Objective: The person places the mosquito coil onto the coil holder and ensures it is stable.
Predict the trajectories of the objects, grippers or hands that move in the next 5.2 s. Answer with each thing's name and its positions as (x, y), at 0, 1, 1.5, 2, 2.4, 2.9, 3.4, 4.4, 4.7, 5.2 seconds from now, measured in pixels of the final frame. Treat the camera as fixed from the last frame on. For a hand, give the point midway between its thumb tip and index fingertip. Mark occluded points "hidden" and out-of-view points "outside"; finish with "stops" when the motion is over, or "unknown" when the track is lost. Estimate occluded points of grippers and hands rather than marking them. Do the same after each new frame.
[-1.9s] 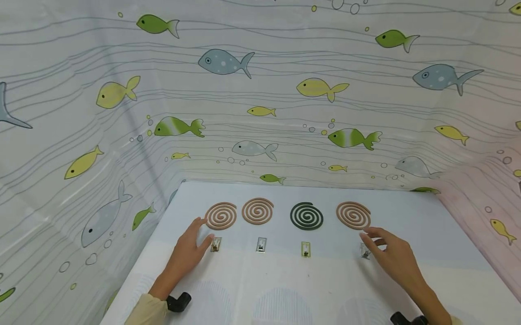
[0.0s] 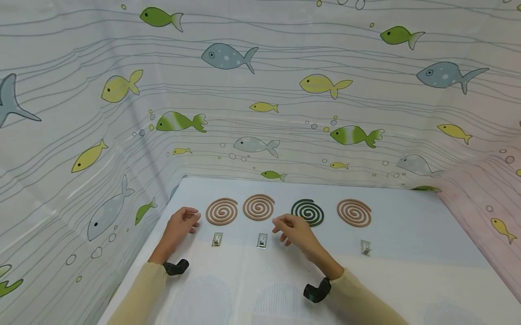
left hand: (193, 214) (197, 209) (201, 210) (202, 212) (204, 213) (205, 212) (202, 211) (206, 211) (204, 212) (203, 215)
right hand: (268, 224) (236, 213) (230, 209) (227, 212) (230, 211) (226, 210) (225, 207) (225, 208) (223, 210) (221, 214)

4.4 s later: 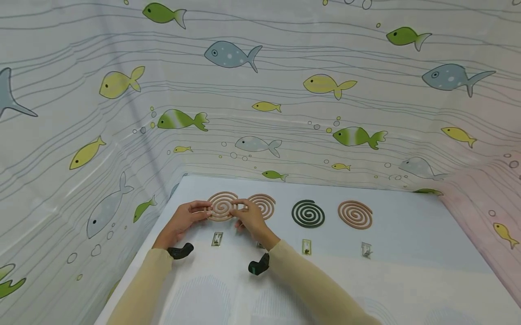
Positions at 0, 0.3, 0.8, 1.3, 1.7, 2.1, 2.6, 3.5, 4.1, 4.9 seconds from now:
brown spiral mosquito coil: (222, 206) (221, 208) (220, 212) (219, 215) (219, 220) (218, 224) (217, 229) (216, 237) stops
left hand: (206, 210) (204, 211) (203, 214) (203, 218) (202, 222) (201, 226) (199, 231) (200, 238) stops
right hand: (225, 207) (223, 209) (222, 213) (220, 217) (219, 220) (217, 225) (216, 231) (216, 241) stops

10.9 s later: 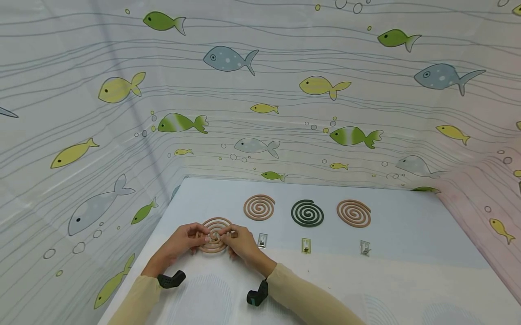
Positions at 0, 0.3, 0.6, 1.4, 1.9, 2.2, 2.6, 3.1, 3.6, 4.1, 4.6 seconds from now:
left hand: (203, 238) (203, 238) (200, 236) (196, 225) (206, 217) (217, 211) (229, 209) (236, 207) (240, 207) stops
right hand: (214, 237) (214, 238) (215, 237) (229, 224) (241, 216) (250, 212) (258, 210) (263, 210) stops

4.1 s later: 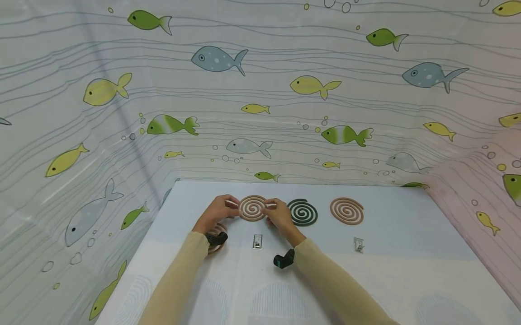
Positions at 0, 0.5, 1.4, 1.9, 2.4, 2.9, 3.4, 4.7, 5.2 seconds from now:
brown spiral mosquito coil: (253, 209) (252, 208) (252, 206) (254, 203) (256, 206) (257, 207) (256, 213) (257, 230) (256, 234)
left hand: (234, 209) (235, 207) (237, 205) (238, 205) (240, 207) (243, 210) (242, 216) (244, 233) (245, 239)
right hand: (258, 207) (258, 208) (256, 206) (256, 203) (258, 206) (258, 208) (258, 214) (258, 231) (257, 235)

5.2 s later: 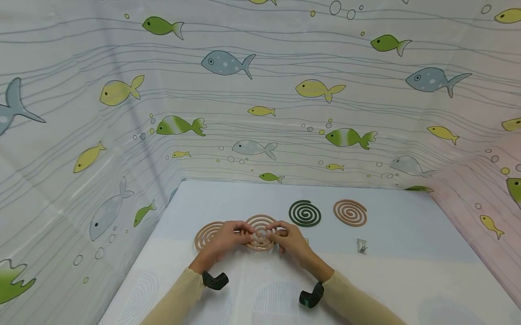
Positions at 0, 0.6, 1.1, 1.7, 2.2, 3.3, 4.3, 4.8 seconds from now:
left hand: (249, 237) (250, 240) (251, 241) (251, 242) (251, 243) (250, 237) (253, 226) (262, 222)
right hand: (261, 234) (261, 237) (260, 240) (260, 240) (260, 240) (261, 239) (269, 229) (277, 224)

